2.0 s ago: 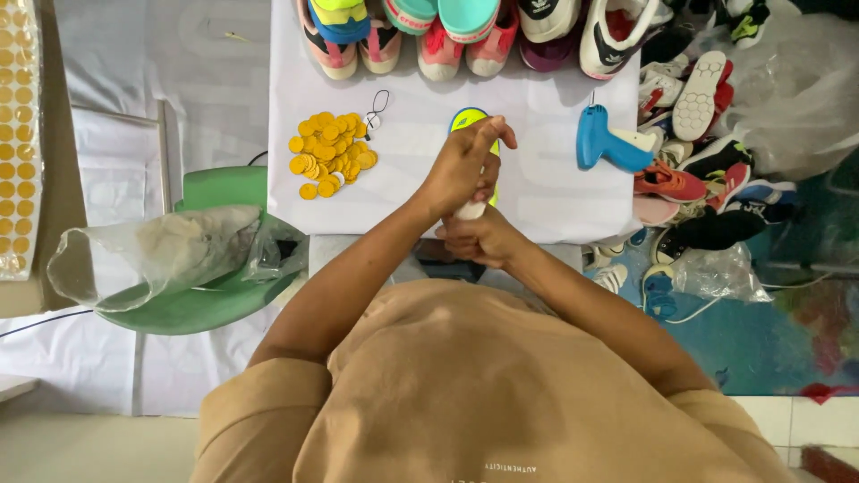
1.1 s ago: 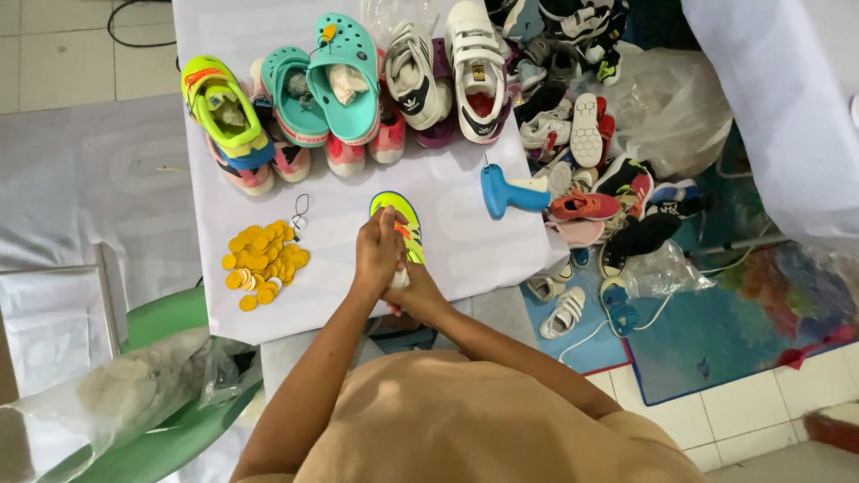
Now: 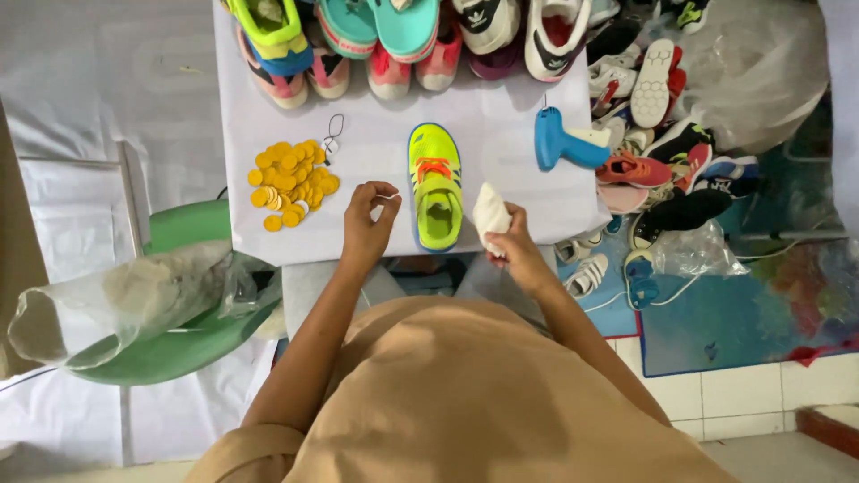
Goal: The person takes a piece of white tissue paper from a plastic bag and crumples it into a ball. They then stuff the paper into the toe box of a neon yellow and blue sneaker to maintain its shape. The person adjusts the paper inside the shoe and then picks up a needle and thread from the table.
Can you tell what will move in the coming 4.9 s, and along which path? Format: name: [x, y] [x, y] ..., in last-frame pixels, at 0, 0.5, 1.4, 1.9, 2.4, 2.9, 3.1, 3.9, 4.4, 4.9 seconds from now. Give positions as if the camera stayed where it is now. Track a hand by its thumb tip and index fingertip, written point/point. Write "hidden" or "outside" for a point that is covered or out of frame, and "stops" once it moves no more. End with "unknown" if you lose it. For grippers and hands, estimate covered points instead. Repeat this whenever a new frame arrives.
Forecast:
crumpled white tissue paper: [491, 217] [464, 236] [440, 220] [445, 211] hidden hidden hidden hidden hidden hidden
neon yellow and blue sneaker with orange laces: [435, 186] [435, 186] [435, 179] [435, 177] [438, 176] [439, 173] [438, 173] [434, 176] [431, 187] [395, 188]
left hand: [396, 200]/[394, 195] [421, 213]/[423, 204] [422, 217]/[438, 200] [441, 201]/[445, 192] [438, 199]/[439, 191] [436, 199]/[437, 196] [435, 198]/[438, 195] [441, 210]/[453, 197] [408, 234]/[406, 215] [355, 230]/[337, 205]
right hand: [486, 232]/[500, 208] [470, 255]/[475, 228] [444, 251]/[433, 234] [442, 236]/[444, 227] [426, 260]/[434, 224] [426, 267]/[433, 221] [430, 252]/[433, 212] [438, 266]/[438, 225] [452, 268]/[453, 231] [382, 179]/[364, 148]

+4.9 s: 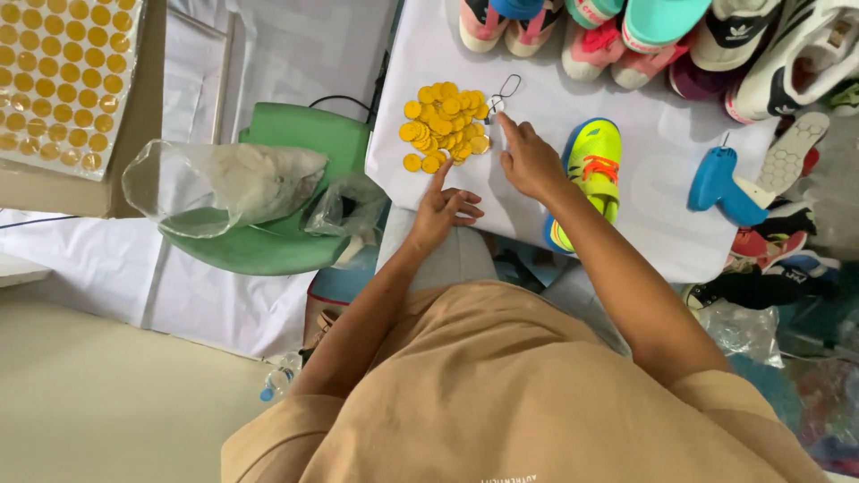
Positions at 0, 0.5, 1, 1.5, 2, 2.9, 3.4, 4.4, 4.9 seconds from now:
round yellow and white tag with black string: [497, 102] [501, 143] [503, 154] [506, 159] [504, 163] [556, 266] [607, 282] [594, 259] [585, 266]
left hand: [461, 195]/[449, 162] [459, 195]/[459, 169] [461, 197]/[467, 178] [458, 196]/[464, 178] [456, 196]/[462, 178] [430, 162]/[446, 160] [553, 256]/[570, 232] [555, 257]/[552, 245] [546, 250]/[544, 252]
right hand: [507, 154]/[502, 114] [499, 174]/[511, 147] [502, 163]/[511, 150] [501, 171]/[515, 158] [500, 174]/[510, 163] [536, 265]/[540, 251] [567, 265]/[568, 252] [569, 262]/[560, 236] [551, 269]/[556, 250]

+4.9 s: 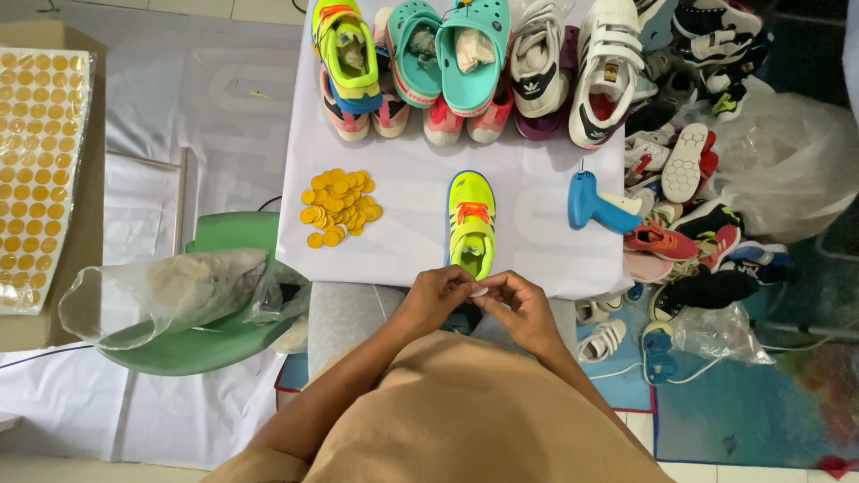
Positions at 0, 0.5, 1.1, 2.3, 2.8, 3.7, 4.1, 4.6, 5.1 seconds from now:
neon yellow and blue sneaker with orange laces: [471, 225] [471, 225] [471, 225] [471, 225] [471, 225] [467, 228] [468, 246] stops
round yellow and white tag with black string: [479, 291] [507, 270] [546, 233] [539, 237] [490, 260] [500, 268] [504, 275] [501, 236] [484, 248]
left hand: [471, 288]/[473, 290] [441, 255]/[449, 259] [401, 224]/[410, 230] [440, 248]/[444, 252] [480, 267]/[480, 264] [477, 277]/[467, 241] [458, 290]/[459, 267] [471, 275]/[465, 262] [467, 280]/[461, 263]
right hand: [478, 304]/[480, 286] [516, 267]/[512, 275] [556, 233]/[555, 238] [549, 245]/[547, 238] [496, 276]/[481, 262] [499, 275]/[493, 272] [505, 279]/[503, 275] [483, 251]/[484, 247] [483, 256]/[480, 259]

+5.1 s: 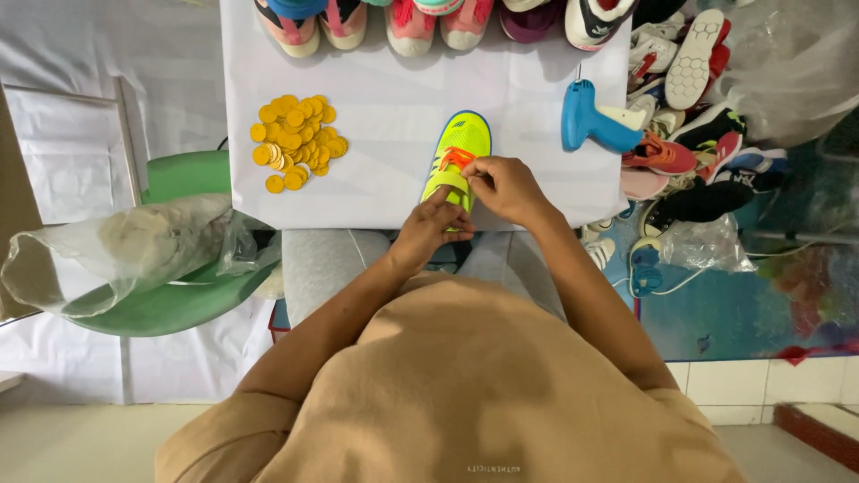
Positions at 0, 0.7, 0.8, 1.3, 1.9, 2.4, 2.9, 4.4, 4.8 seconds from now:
neon yellow and blue sneaker with orange laces: [456, 168] [468, 184] [469, 183] [470, 183] stops
round yellow and white tag with black string: [474, 170] [469, 198] [469, 195] [470, 197] [469, 197] [468, 199] [473, 196] [470, 173] [474, 177]
left hand: [456, 208]/[448, 187] [450, 212]/[454, 212] [454, 214]/[452, 204] [460, 215]/[461, 213] [461, 214]/[463, 211] [456, 206]/[462, 208] [453, 206]/[461, 206] [447, 187]/[455, 177] [459, 188]/[464, 177]
right hand: [473, 181]/[470, 183] [461, 207]/[467, 203] [464, 201]/[466, 201] [472, 195]/[469, 204] [473, 196]/[471, 205] [474, 201]/[471, 205] [479, 198]/[473, 198] [504, 178]/[488, 161] [484, 187]/[479, 182]

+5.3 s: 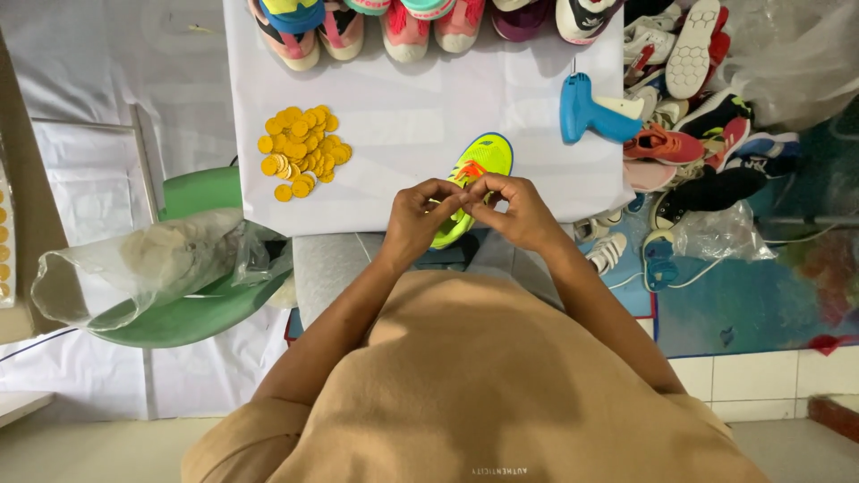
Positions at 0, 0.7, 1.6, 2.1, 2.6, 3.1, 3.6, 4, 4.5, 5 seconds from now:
round yellow and white tag with black string: [464, 196] [461, 196] [468, 183] [474, 180] [471, 184] [466, 184] [462, 193] [461, 196] [464, 198] [465, 203]
left hand: [462, 200]/[461, 194] [456, 199]/[456, 196] [452, 192]/[456, 185] [460, 195]/[460, 176] [460, 197]/[463, 187] [457, 193]/[458, 186] [454, 196]/[456, 190] [452, 199]/[456, 192] [455, 208]/[458, 199] [457, 213]/[457, 206]
right hand: [472, 209]/[469, 207] [470, 207]/[466, 200] [479, 192]/[476, 187] [485, 186]/[483, 180] [481, 193]/[480, 186] [474, 191]/[472, 186] [466, 195]/[465, 193] [465, 199]/[466, 197] [473, 209]/[467, 190] [470, 213]/[468, 199]

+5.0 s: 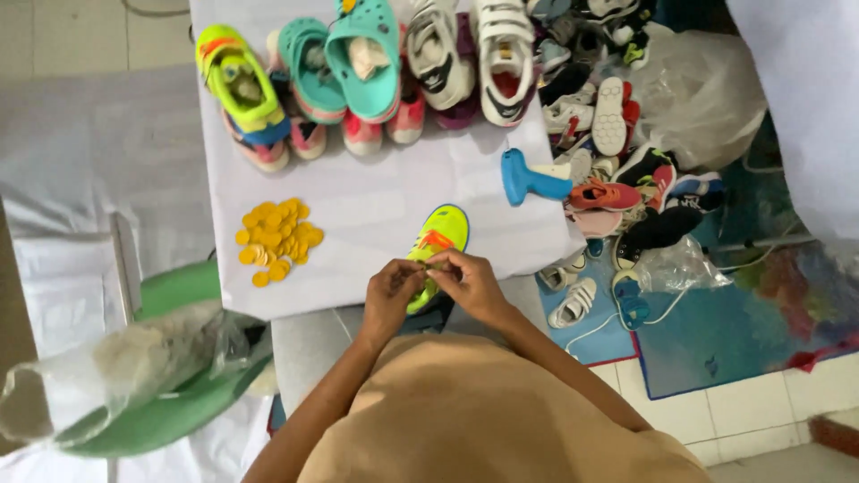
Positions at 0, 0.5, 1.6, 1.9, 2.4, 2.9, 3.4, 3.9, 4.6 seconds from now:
neon yellow and blue sneaker with orange laces: [435, 252] [435, 252] [455, 222] [460, 224] [468, 239] stops
round yellow and white tag with black string: [427, 267] [425, 257] [458, 224] [456, 236] [460, 236] [482, 240] [463, 253] [472, 250] hidden
left hand: [422, 277]/[421, 271] [426, 269]/[424, 264] [437, 280]/[439, 281] [420, 287]/[423, 278] [445, 246]/[448, 237] [438, 250]/[445, 248] [466, 275]/[473, 266] [471, 266]/[478, 260] [481, 267]/[482, 258]
right hand: [431, 275]/[428, 263] [430, 258]/[424, 250] [488, 210]/[480, 203] [484, 223]/[482, 217] [471, 228]/[471, 229] [529, 219]/[527, 220] [471, 231]/[464, 231] [477, 238]/[473, 237] [485, 244]/[483, 239]

